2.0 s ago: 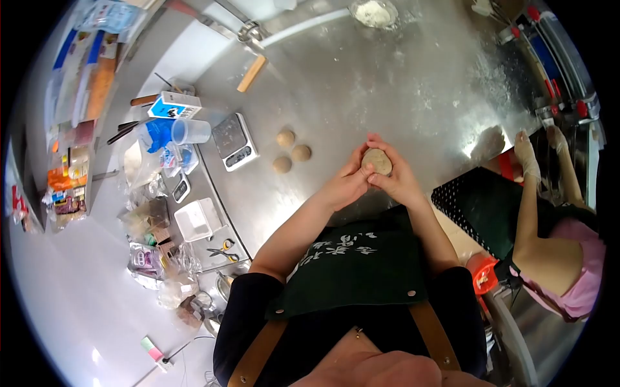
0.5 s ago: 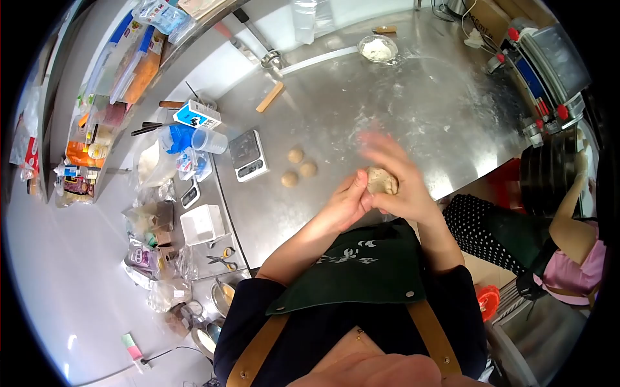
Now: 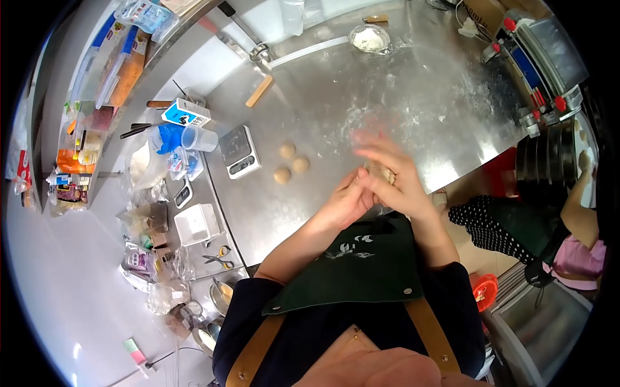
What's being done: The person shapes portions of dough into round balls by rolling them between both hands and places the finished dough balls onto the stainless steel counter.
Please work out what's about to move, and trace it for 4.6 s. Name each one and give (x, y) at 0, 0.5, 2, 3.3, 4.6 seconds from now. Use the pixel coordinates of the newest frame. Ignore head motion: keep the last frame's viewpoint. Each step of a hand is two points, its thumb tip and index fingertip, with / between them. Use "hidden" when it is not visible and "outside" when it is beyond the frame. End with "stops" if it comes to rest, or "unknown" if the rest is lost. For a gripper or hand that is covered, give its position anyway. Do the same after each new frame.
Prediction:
round dough ball: (382, 175) hidden (350, 152) (353, 154) (354, 154)
left hand: (356, 163)/(385, 161) (353, 179)/(365, 178) (343, 158)/(350, 148) (341, 151)/(350, 143) (351, 159)/(355, 147)
right hand: (369, 165)/(360, 148) (353, 180)/(351, 165) (348, 156)/(357, 138) (358, 157)/(366, 141) (352, 157)/(363, 141)

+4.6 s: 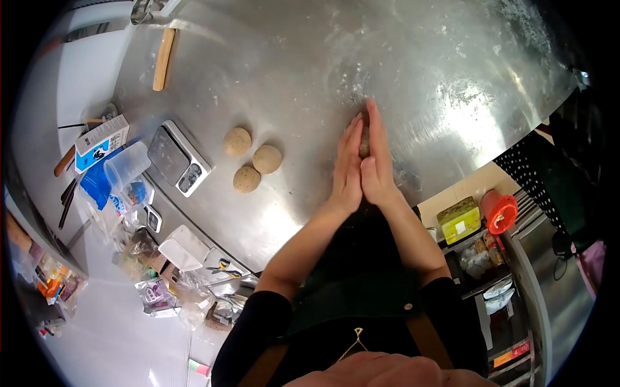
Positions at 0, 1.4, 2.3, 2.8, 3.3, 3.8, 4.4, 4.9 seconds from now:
round dough ball: (364, 141) (362, 143) (369, 150) (368, 155) (370, 160) (366, 154) (353, 135) (353, 140)
left hand: (360, 157)/(360, 118) (354, 166)/(354, 125) (366, 167)/(364, 125) (351, 161)/(353, 127) (353, 173)/(360, 138) (358, 183)/(359, 142) (340, 162)/(341, 120) (342, 152)/(345, 113)
right hand: (363, 159)/(376, 107) (362, 157)/(373, 106) (373, 167)/(377, 112) unknown

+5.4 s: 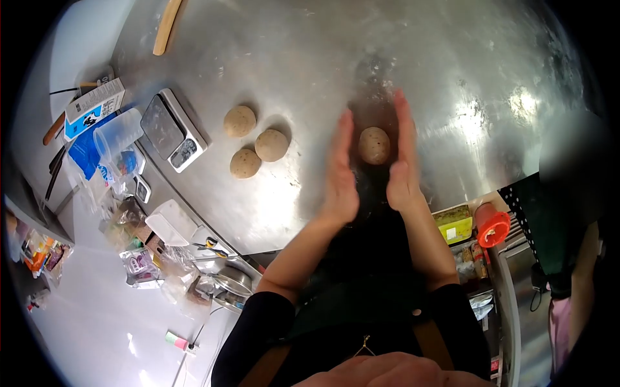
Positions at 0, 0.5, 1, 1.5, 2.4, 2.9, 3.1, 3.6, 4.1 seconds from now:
round dough ball: (374, 146) (374, 150) (380, 156) (344, 175) (293, 203) (291, 206) stops
round dough ball: (271, 145) (271, 145) (271, 145) (271, 145) (271, 145) (266, 150) (264, 155) (254, 162) (254, 162)
left hand: (357, 166)/(356, 118) (371, 181)/(366, 128) (376, 171)/(369, 128) (379, 170)/(389, 144) (310, 215)/(275, 188) (326, 192)/(314, 174) (327, 193)/(319, 179) (284, 176)/(241, 158) (252, 207)/(232, 200)
right hand: (395, 162)/(401, 96) (389, 166)/(386, 102) (399, 174)/(399, 118) (435, 165)/(422, 130) (291, 164)/(272, 135) (274, 159)/(256, 135) (276, 159)/(260, 145) (306, 142)/(312, 123) (257, 69)/(245, 50)

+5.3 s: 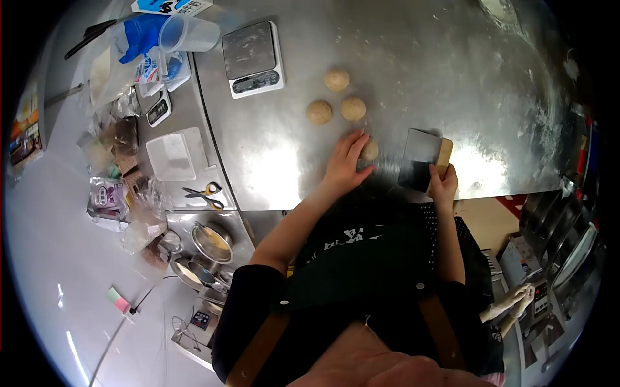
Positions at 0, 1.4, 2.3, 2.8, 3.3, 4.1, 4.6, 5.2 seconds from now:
round dough ball: (368, 150) hidden hidden (329, 148) stops
round dough ball: (353, 108) (356, 114) (382, 135) stops
round dough ball: (336, 79) (336, 79) (336, 79) (325, 84) (367, 61) stops
round dough ball: (319, 112) (319, 112) (319, 112) (319, 112) (319, 112) (294, 125) (296, 122) (269, 138)
wooden-handled dough scraper: (425, 161) (398, 134) (432, 102) (339, 68) (446, 85) (292, 94) (399, 13) (398, 24)
left hand: (372, 166)/(367, 135) (361, 137)/(357, 112) (366, 121)/(357, 86) (331, 99)/(327, 70) (336, 79)/(325, 56) (301, 133)/(289, 111) (303, 134)/(296, 107) (278, 138)/(265, 125)
right hand: (432, 164)/(436, 163) (403, 143)/(411, 145) (437, 104)/(444, 107) (348, 66)/(357, 59) (464, 87)/(462, 87) (301, 100)/(304, 92) (406, 4)/(418, 9) (372, 148)/(378, 121)

